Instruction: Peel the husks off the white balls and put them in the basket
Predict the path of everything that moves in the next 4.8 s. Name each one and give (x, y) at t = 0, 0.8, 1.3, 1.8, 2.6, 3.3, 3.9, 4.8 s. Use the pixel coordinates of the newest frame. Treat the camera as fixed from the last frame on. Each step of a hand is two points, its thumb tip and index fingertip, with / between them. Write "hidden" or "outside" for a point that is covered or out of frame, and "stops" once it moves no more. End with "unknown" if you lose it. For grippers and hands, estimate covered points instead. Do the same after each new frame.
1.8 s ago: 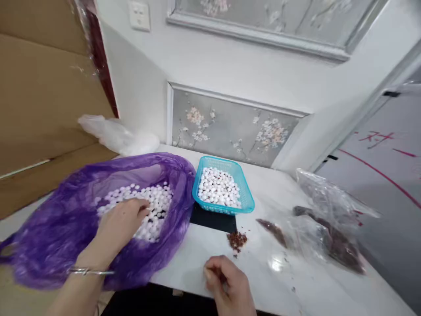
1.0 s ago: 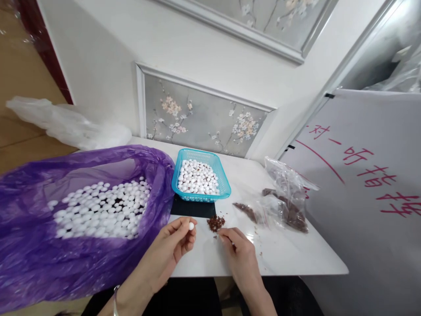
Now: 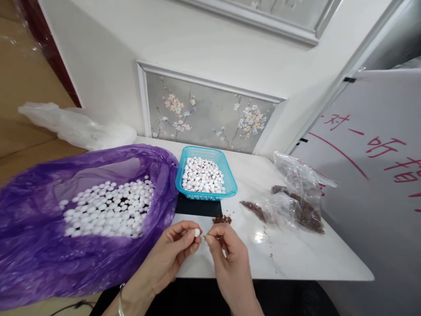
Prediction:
small white ball: hidden hidden hidden hidden hidden hidden (186, 217) (201, 229)
left hand: (198, 234)/(197, 228) (197, 234)/(195, 231) (196, 235)/(195, 231) (194, 231)/(194, 225) (206, 177)/(191, 156) (143, 206)/(144, 211) (188, 221)/(188, 214) (203, 230)/(205, 228)
right hand: (211, 236)/(208, 245) (204, 234)/(203, 244) (201, 233)/(200, 241) (224, 226)/(220, 227) (222, 239)/(220, 239) (234, 231)/(230, 230) (230, 230)/(223, 233) (220, 236)/(218, 234)

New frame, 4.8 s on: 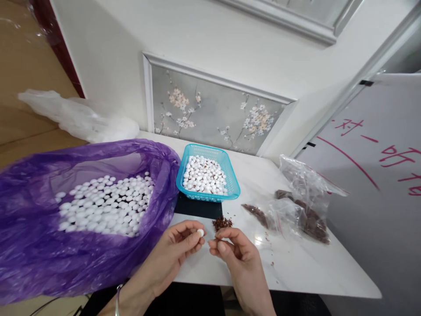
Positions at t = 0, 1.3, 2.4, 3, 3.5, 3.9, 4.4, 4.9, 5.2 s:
small white ball: (201, 233) (199, 237) (200, 231) (203, 213) hidden hidden hidden hidden hidden
left hand: (203, 234)/(205, 231) (202, 238)/(201, 236) (202, 233)/(201, 227) (209, 217)/(204, 208) (218, 163)/(215, 158) (211, 170)/(213, 158) (110, 201)/(121, 196) (127, 211)/(132, 208) (153, 217)/(152, 208)
right hand: (220, 242)/(218, 239) (210, 239)/(206, 248) (209, 236)/(206, 236) (231, 233)/(221, 230) (222, 224)/(216, 221) (226, 227)/(219, 226) (225, 236)/(221, 233) (236, 233)/(229, 228) (228, 235)/(222, 233)

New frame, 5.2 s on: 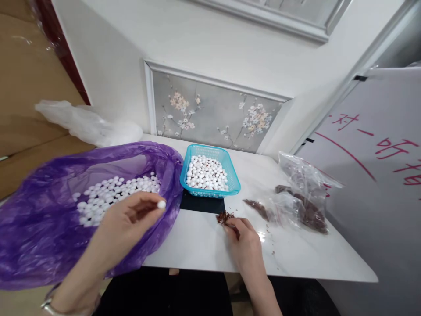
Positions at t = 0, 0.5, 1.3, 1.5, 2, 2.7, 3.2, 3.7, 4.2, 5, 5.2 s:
small white ball: (161, 205) (206, 228) (183, 215) (187, 221) (194, 226) (198, 228) (198, 228) (198, 225) (198, 224) hidden hidden
left hand: (163, 210)/(161, 202) (211, 230)/(211, 225) (183, 215)/(186, 215) (186, 222)/(188, 218) (194, 225)/(196, 222) (199, 228)/(199, 227) (199, 228)/(198, 226) (198, 224)/(199, 220) (202, 225)/(200, 218) (132, 209)/(136, 203) (129, 212)/(135, 210)
right hand: (231, 226)/(225, 225) (236, 224)/(230, 219) (211, 235)/(202, 235) (206, 238)/(196, 237) (210, 231)/(206, 238) (209, 231)/(204, 239) (208, 230)/(203, 238) (215, 225)/(210, 224) (235, 226)/(228, 225) (234, 230)/(233, 231) (229, 231)/(226, 232)

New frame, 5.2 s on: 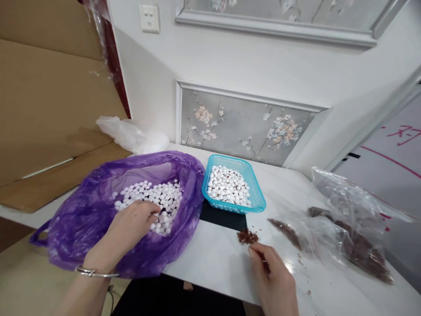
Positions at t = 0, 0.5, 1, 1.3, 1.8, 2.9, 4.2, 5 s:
small white ball: hidden (220, 236) (227, 242) (227, 243) (225, 245) (224, 243) hidden hidden
left hand: (157, 213)/(161, 212) (221, 235)/(223, 234) (228, 240)/(229, 239) (228, 243)/(226, 240) (228, 245)/(225, 243) (230, 248)/(226, 238) (170, 213)/(176, 211) (223, 244)/(228, 241)
right hand: (253, 250)/(250, 251) (232, 249)/(230, 251) (233, 246)/(232, 251) (232, 247)/(230, 252) (228, 247)/(229, 250) (251, 241)/(244, 238) (244, 245)/(240, 246) (229, 252)/(227, 254)

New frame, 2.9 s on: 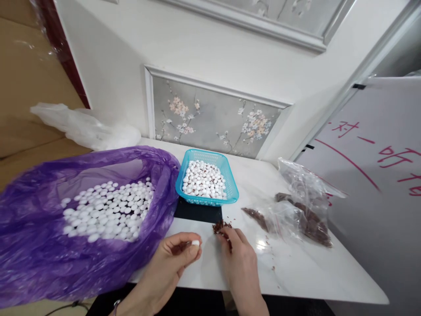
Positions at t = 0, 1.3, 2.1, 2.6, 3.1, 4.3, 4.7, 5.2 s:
small white ball: hidden hidden (191, 245) (191, 249) (193, 252) (190, 210) hidden hidden
left hand: (201, 247)/(198, 238) (136, 219)/(145, 216) (192, 246)/(196, 242) (193, 250)/(195, 248) (195, 252)/(199, 256) (194, 214)/(195, 206) (202, 191)/(200, 173) (96, 236)/(100, 233)
right hand: (225, 235)/(219, 233) (216, 241)/(213, 242) (197, 253)/(196, 255) (195, 253)/(198, 255) (194, 250)/(200, 253) (246, 232)/(241, 223) (234, 231)/(227, 226) (232, 235)/(228, 233)

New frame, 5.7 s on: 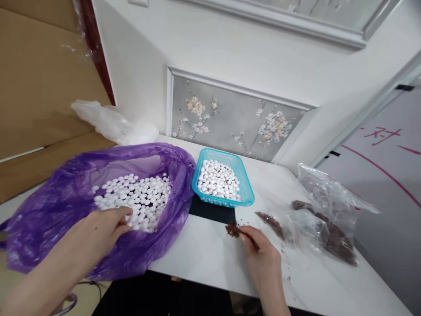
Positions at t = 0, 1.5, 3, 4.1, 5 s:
right hand: (245, 234)/(239, 230) (231, 241)/(228, 239) (221, 243)/(225, 244) (235, 242)/(231, 246) (247, 230)/(243, 234)

